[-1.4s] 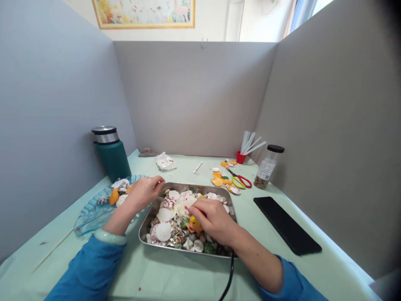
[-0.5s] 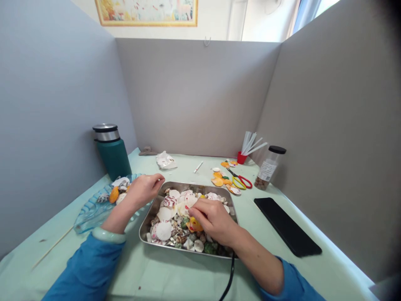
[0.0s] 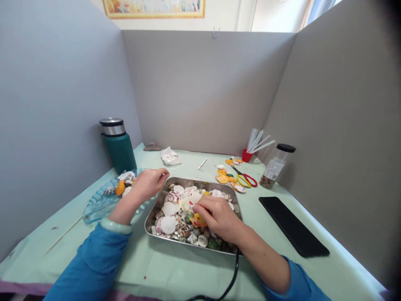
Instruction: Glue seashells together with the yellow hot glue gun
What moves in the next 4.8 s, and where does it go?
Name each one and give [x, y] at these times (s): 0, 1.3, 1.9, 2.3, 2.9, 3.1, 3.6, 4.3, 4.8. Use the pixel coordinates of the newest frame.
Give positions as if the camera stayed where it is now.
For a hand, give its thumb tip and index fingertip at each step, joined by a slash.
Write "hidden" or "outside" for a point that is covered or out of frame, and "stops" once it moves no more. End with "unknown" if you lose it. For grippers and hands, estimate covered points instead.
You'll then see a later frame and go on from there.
yellow hot glue gun: [199, 218] [199, 218] [199, 218] [199, 218] [213, 201] [223, 182] [230, 183] [240, 181] [240, 180]
left hand: [168, 175]/[168, 177] [167, 180]/[167, 179] [162, 188]/[163, 184] [161, 189]/[163, 185] [180, 189]/[183, 185] [180, 190]/[184, 187] [196, 221]/[199, 223] [204, 197]/[204, 196] [206, 196]/[207, 195]
right hand: [196, 207]/[201, 218] [215, 185]/[210, 184] [219, 196]/[219, 198] [229, 187]/[227, 190] [219, 204]/[217, 195] [228, 183]/[222, 183] [227, 182]/[222, 178] [229, 183]/[223, 180] [227, 185]/[222, 181]

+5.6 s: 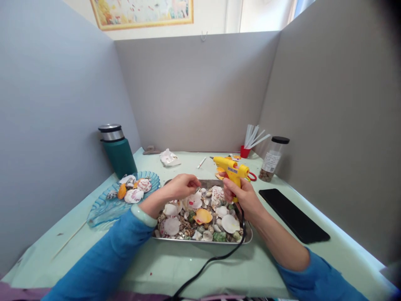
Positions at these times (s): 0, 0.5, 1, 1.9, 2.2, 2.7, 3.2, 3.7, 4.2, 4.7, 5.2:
yellow hot glue gun: [232, 171] [227, 174] [218, 174] [219, 175] [220, 174] [220, 180] [219, 182] [218, 184] [223, 181] [218, 186] [212, 192]
small scallop shell: hidden [192, 187] [196, 187] [204, 190] [204, 189] [193, 173] [192, 173] [192, 172] [191, 171] [193, 174] [191, 175]
left hand: [195, 189]/[200, 188] [194, 187]/[193, 184] [197, 188]/[195, 186] [203, 193]/[204, 192] [204, 190]/[202, 189] [191, 175]/[189, 175] [188, 174]/[188, 173] [187, 174]/[188, 173] [189, 172]/[187, 172] stops
right hand: [225, 179]/[221, 176] [220, 185]/[217, 180] [208, 187]/[208, 183] [209, 189]/[209, 184] [210, 188]/[210, 182] [212, 191]/[211, 191] [209, 194]/[209, 192] [209, 195]/[208, 193] [212, 191]/[211, 190] [210, 196]/[211, 192] [208, 201]/[209, 195]

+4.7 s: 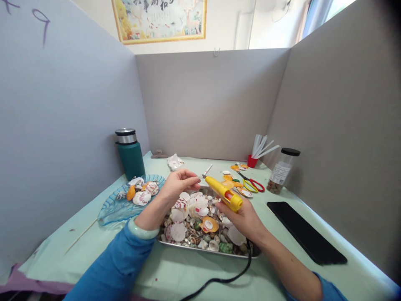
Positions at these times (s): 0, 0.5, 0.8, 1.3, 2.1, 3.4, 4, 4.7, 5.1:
yellow hot glue gun: [226, 195] [220, 200] stops
right hand: [218, 204]/[219, 201] [216, 209]/[216, 203] [219, 212]/[216, 202] [220, 213]/[216, 203] [219, 213]/[215, 204] [219, 210]/[216, 203] [219, 208]/[217, 203] [218, 210]/[216, 204] [217, 211]/[216, 206]

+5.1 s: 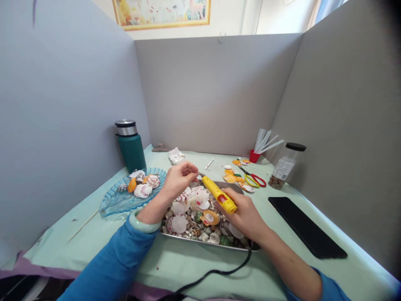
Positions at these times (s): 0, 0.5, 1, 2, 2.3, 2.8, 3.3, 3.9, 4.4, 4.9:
yellow hot glue gun: [220, 195] [221, 194] [219, 194] [221, 194] [222, 194] [220, 194] [220, 198] [218, 215] stops
small scallop shell: [199, 176] [199, 175] [198, 175] [198, 175] [198, 175] [199, 175] [196, 171] [197, 173] [189, 165] [193, 164]
purple-striped scallop shell: [182, 197] [182, 197] [182, 197] [182, 197] [182, 197] [182, 197] [182, 197] [182, 197] [178, 196] [203, 184]
left hand: [199, 174]/[196, 172] [196, 174]/[195, 171] [197, 175]/[197, 173] [199, 175]/[196, 172] [199, 174]/[195, 172] [200, 175]/[196, 173] [196, 172]/[191, 170] [197, 173]/[192, 170] [189, 164]/[184, 163] [192, 163]/[187, 163]
right hand: [220, 205]/[218, 200] [217, 202]/[219, 199] [216, 203]/[218, 201] [217, 202]/[219, 200] [218, 202]/[219, 199] [216, 203]/[218, 200] [224, 208]/[222, 200] [219, 202]/[220, 197] [182, 201]/[178, 194] [216, 182]/[209, 186]

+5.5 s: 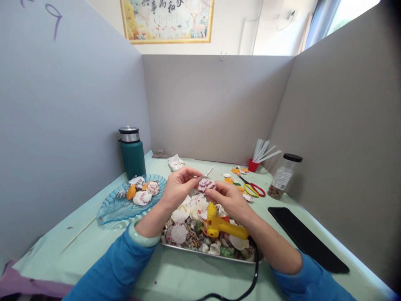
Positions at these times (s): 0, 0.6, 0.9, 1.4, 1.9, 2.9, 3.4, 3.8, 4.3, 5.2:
small scallop shell: [202, 177] [206, 180] [206, 180] [206, 182] [209, 185] [210, 191] stops
purple-striped scallop shell: [206, 186] [209, 187] [209, 187] [208, 189] [212, 190] [211, 194] stops
left hand: [202, 178]/[201, 176] [206, 182]/[204, 180] [206, 180]/[205, 178] [207, 182]/[203, 178] [211, 187]/[211, 187] [208, 192]/[210, 180] stops
right hand: [207, 190]/[207, 197] [209, 190]/[209, 199] [209, 190]/[210, 198] [208, 193]/[213, 201] [210, 194]/[215, 202] [209, 197]/[215, 204] [209, 197]/[213, 205] [209, 195]/[210, 198] [212, 191]/[210, 190] [210, 195]/[212, 200]

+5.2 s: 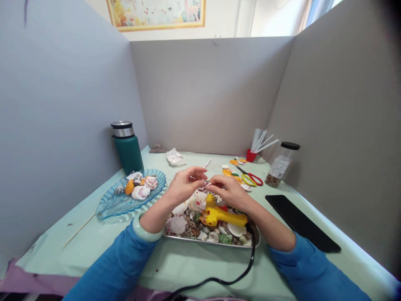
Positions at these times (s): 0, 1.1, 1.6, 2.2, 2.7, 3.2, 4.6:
left hand: [207, 182]/[207, 172] [204, 174]/[205, 170] [204, 176]/[205, 171] [204, 176]/[205, 170] [206, 179]/[205, 171] [207, 179]/[205, 171] [204, 177]/[200, 166]
right hand: [208, 187]/[210, 191] [210, 185]/[211, 189] [210, 185]/[210, 189] [210, 183]/[210, 187] [209, 183]/[208, 185] [212, 179]/[210, 181] [212, 184]/[211, 181]

